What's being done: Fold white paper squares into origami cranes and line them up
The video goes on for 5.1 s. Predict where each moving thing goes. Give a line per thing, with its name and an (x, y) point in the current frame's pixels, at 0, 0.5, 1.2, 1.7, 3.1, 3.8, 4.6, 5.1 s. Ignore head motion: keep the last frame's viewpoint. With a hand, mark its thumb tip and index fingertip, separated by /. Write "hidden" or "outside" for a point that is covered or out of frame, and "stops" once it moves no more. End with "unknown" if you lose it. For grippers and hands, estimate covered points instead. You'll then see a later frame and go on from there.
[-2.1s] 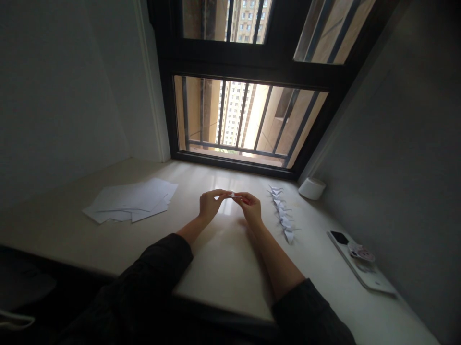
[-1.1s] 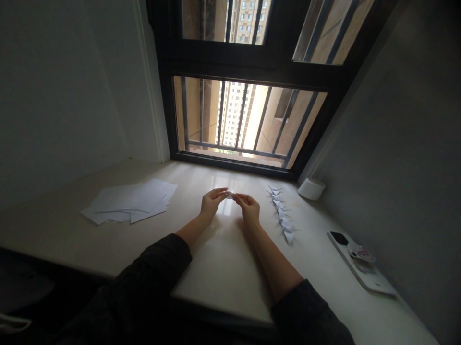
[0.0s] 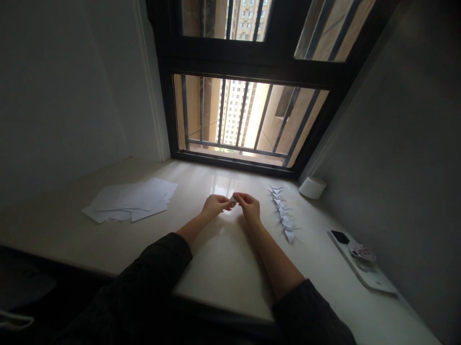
white origami paper crane: (233, 200) (234, 199) (231, 195) (230, 193) (229, 193) (229, 194) (226, 192) (226, 192)
left hand: (235, 202)/(233, 206) (235, 204)/(234, 207) (233, 199)/(232, 201) (233, 196)/(232, 198) (229, 197)/(230, 200) stops

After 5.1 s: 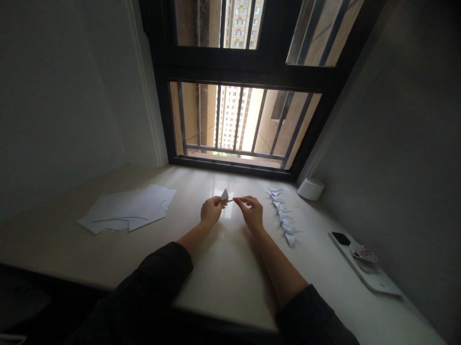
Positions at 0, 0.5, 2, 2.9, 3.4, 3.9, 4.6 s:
white origami paper crane: (225, 196) (226, 197) (228, 198) (230, 204) (229, 205) (228, 206) (232, 202)
right hand: (236, 199)/(235, 199) (236, 199)/(235, 200) (237, 200)/(237, 203) (231, 204)/(230, 205) (227, 211)/(228, 211) (226, 211)/(227, 212) (229, 207)/(230, 206)

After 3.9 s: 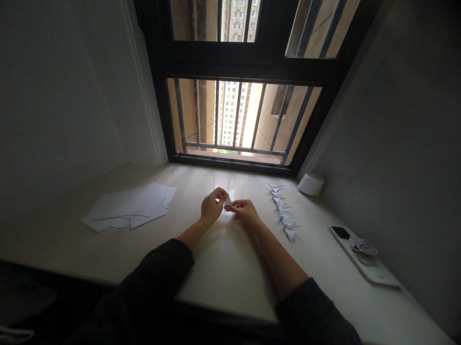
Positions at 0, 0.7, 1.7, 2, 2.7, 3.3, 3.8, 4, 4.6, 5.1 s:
white origami paper crane: (228, 202) (232, 199) stops
right hand: (226, 207)/(227, 209) (229, 203)/(230, 203) (230, 203)/(230, 204) (230, 202)/(230, 202) (230, 201)/(230, 203) (233, 198)/(230, 200) (234, 198)/(231, 201) (231, 201)/(231, 200) stops

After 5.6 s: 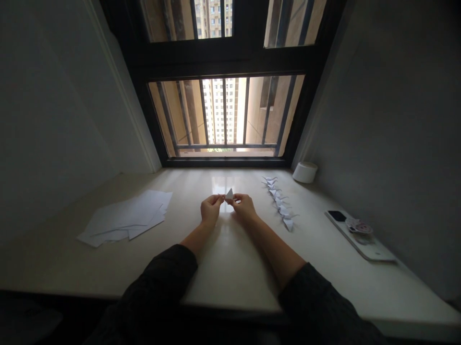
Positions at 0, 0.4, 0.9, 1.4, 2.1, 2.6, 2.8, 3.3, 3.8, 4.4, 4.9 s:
right hand: (227, 200)/(227, 202) (225, 201)/(225, 203) (225, 202)/(225, 203) (226, 198)/(225, 198) (231, 192)/(228, 194) (229, 197)/(228, 198) (233, 193)/(232, 196) (232, 192)/(230, 195) (231, 192)/(230, 195) (229, 192)/(230, 199) (233, 190)/(229, 200)

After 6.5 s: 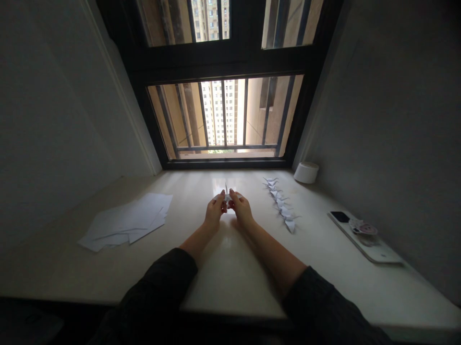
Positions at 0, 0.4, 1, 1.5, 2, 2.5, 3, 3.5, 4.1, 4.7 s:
left hand: (224, 192)/(225, 202) (222, 192)/(224, 202) (223, 192)/(224, 202) (217, 191)/(228, 199) (233, 203)/(223, 186) (230, 201)/(230, 196) (232, 202)/(232, 196) (233, 204)/(233, 198) (231, 203)/(233, 196) (220, 196)/(220, 188)
right hand: (232, 190)/(230, 201) (233, 190)/(230, 201) (236, 190)/(231, 197) (234, 195)/(230, 189) (232, 195)/(228, 191) (231, 197)/(227, 192) (231, 198)/(227, 192) (236, 196)/(230, 193) (237, 198)/(234, 201) (232, 191)/(223, 205)

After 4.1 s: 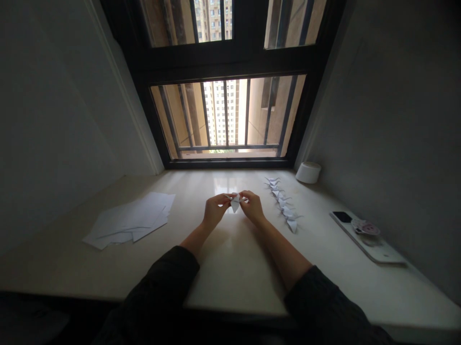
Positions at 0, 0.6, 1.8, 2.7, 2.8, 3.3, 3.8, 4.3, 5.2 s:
white origami paper crane: (236, 202) (226, 194) (227, 196) (226, 197) (225, 197) (226, 196) (229, 198) (279, 196) (279, 212)
left hand: (234, 202)/(235, 196) (223, 195)/(223, 188) (226, 198)/(227, 190) (226, 197)/(226, 190) (226, 196)/(225, 189) (226, 196)/(225, 189) (230, 198)/(229, 191) (235, 202)/(232, 189) (235, 202)/(235, 193)
right hand: (240, 198)/(236, 200) (235, 191)/(226, 204) (224, 204)/(224, 203) (223, 206)/(223, 205) (224, 207)/(223, 204) (236, 193)/(235, 192) (237, 194)/(237, 195) (291, 194)/(291, 193) (288, 208)/(288, 206)

